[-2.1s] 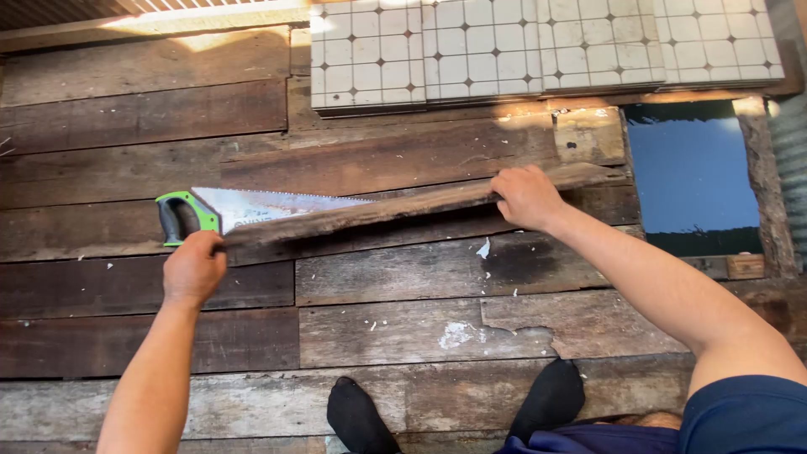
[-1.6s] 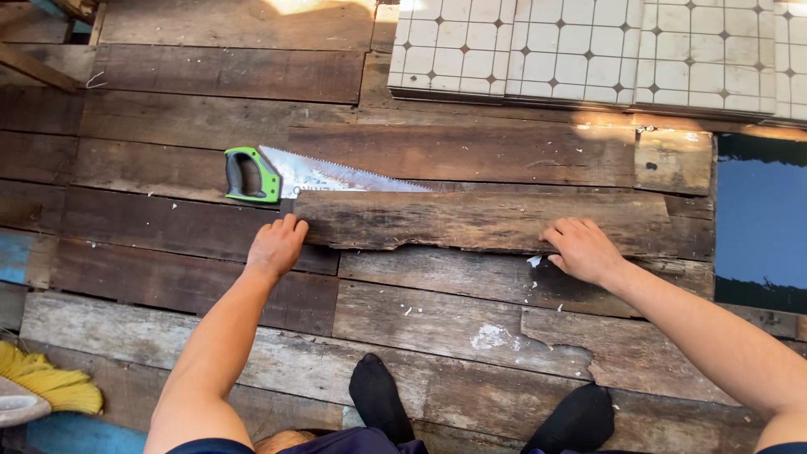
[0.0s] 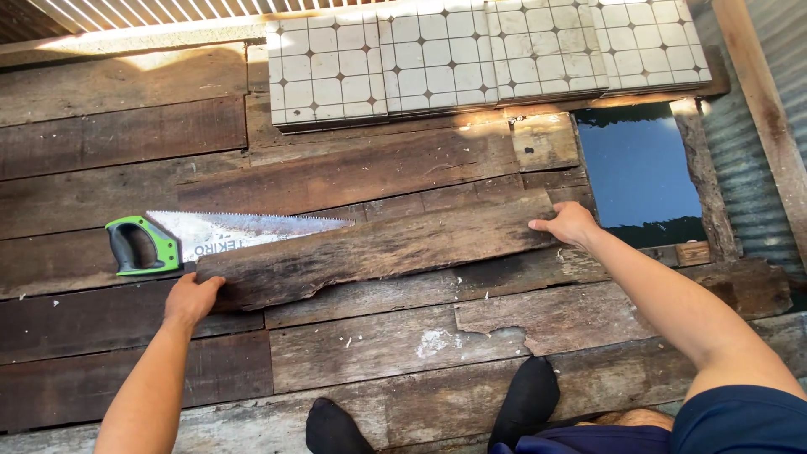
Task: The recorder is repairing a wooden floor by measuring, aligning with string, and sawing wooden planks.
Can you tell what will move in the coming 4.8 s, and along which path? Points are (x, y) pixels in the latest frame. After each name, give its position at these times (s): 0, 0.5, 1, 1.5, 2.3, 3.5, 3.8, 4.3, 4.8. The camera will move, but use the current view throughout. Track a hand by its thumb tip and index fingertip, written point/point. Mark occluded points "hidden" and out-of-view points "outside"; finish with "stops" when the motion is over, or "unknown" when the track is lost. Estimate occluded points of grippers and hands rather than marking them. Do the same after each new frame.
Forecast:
weathered wooden plank with a ragged edge: (376, 250) (352, 305) (384, 292) (393, 290) (368, 289) (388, 291) (378, 291) (371, 298) (384, 297)
left hand: (220, 278)/(193, 274) (176, 325)/(159, 324) (195, 318)/(176, 313) (200, 319)/(185, 315) (205, 297)/(188, 289) (203, 291)/(187, 303) (201, 292)/(185, 303) (211, 300)/(186, 309) (214, 294)/(195, 303)
right hand: (529, 226)/(552, 211) (514, 273)/(532, 271) (521, 264)/(535, 229) (533, 245)/(545, 233) (529, 242)/(540, 220) (566, 230)/(590, 223) (581, 243)/(603, 250) (591, 239)/(595, 217) (580, 245)/(591, 229)

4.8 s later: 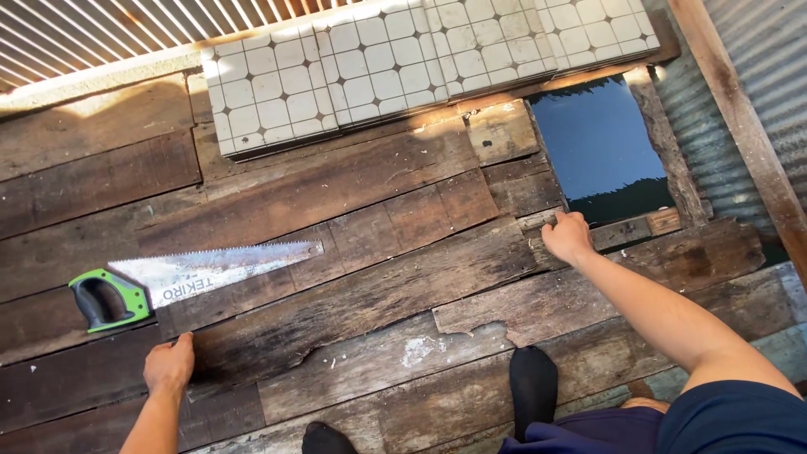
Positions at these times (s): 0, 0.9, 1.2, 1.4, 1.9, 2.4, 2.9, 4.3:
weathered wooden plank with a ragged edge: (366, 305) (406, 286) (424, 275) (410, 278) (378, 287) (359, 298) (356, 296) (381, 288)
left hand: (190, 331)/(172, 343) (227, 323)/(219, 335) (232, 321)/(227, 324) (213, 331)/(208, 335) (172, 350)/(166, 335) (177, 340)/(172, 328) (178, 346)/(172, 336) (202, 340)/(188, 323)
right hand: (549, 227)/(559, 210) (539, 230)/(549, 232) (535, 212)/(558, 198) (528, 213)/(543, 205) (500, 219)/(512, 207) (504, 221)/(510, 205) (504, 218)/(508, 201) (449, 251)/(438, 205)

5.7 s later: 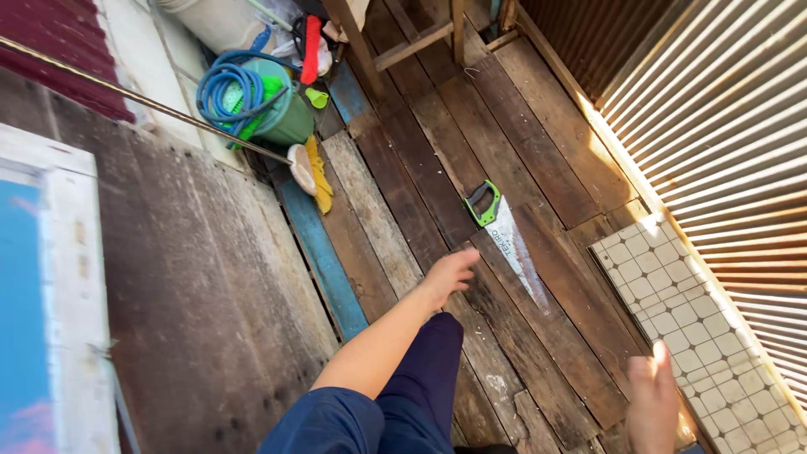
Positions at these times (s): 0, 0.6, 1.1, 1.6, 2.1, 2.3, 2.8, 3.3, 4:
left hand: (471, 253)/(475, 252) (299, 165)/(340, 157) (322, 29)/(331, 39) outside outside outside outside outside outside
right hand: (616, 360)/(653, 345) (585, 183)/(547, 185) (635, 60)/(594, 63) outside outside outside outside outside outside

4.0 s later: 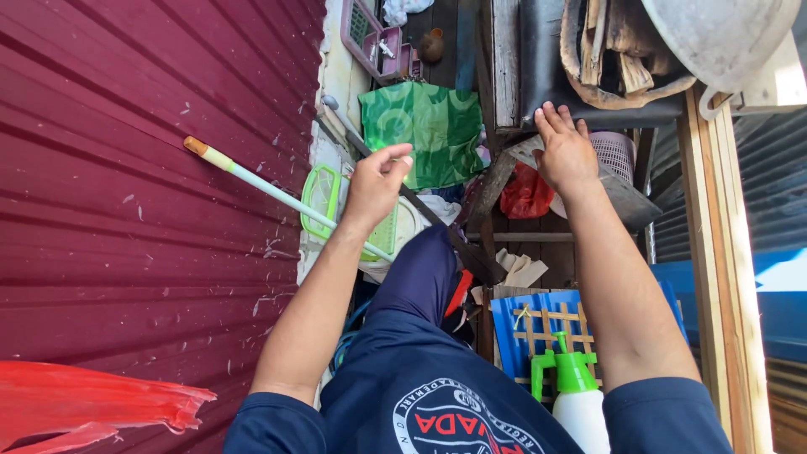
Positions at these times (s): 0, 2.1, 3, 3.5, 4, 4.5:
left hand: (408, 161)/(409, 147) outside outside outside outside outside
right hand: (534, 153)/(537, 109) (527, 51)/(536, 28) outside outside outside outside

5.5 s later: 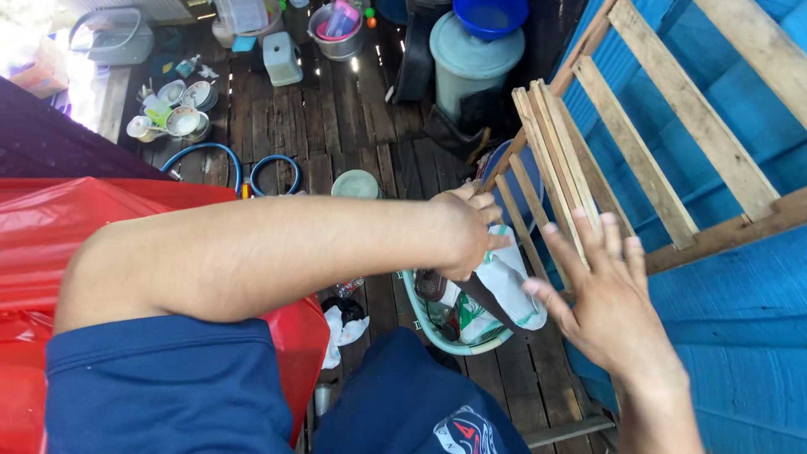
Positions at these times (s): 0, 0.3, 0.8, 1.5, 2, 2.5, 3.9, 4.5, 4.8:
left hand: (459, 274)/(502, 245) (455, 238)/(512, 239) (435, 148)/(470, 129) (356, 44)/(345, 9) (296, 21)/(306, 28) outside outside outside outside
right hand: (524, 298)/(539, 236) (536, 264)/(568, 203) (541, 218)/(571, 190) (483, 88)/(508, 60) (505, 80)/(520, 81) outside outside outside outside

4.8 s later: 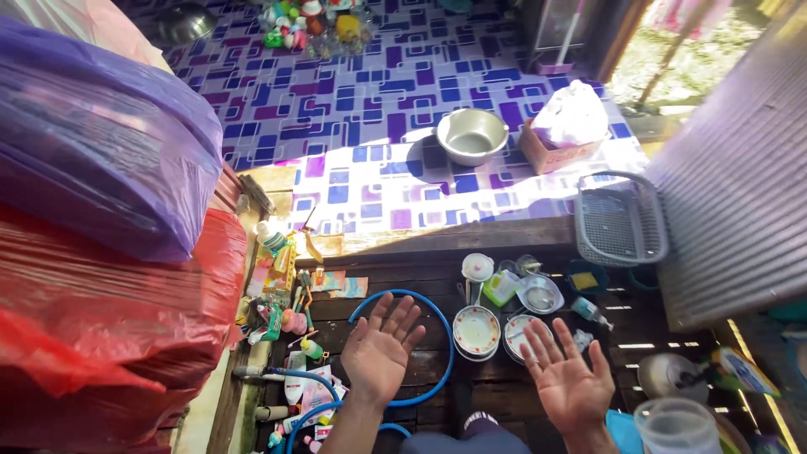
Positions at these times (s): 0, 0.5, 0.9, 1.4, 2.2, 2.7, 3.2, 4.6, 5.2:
left hand: (361, 318)/(391, 296) (340, 198)/(358, 184) (365, 87)/(382, 86) outside outside outside outside outside outside
right hand: (595, 338)/(553, 318) (518, 173)/(511, 170) (451, 93)/(459, 75) (449, 9)/outside outside outside outside outside outside

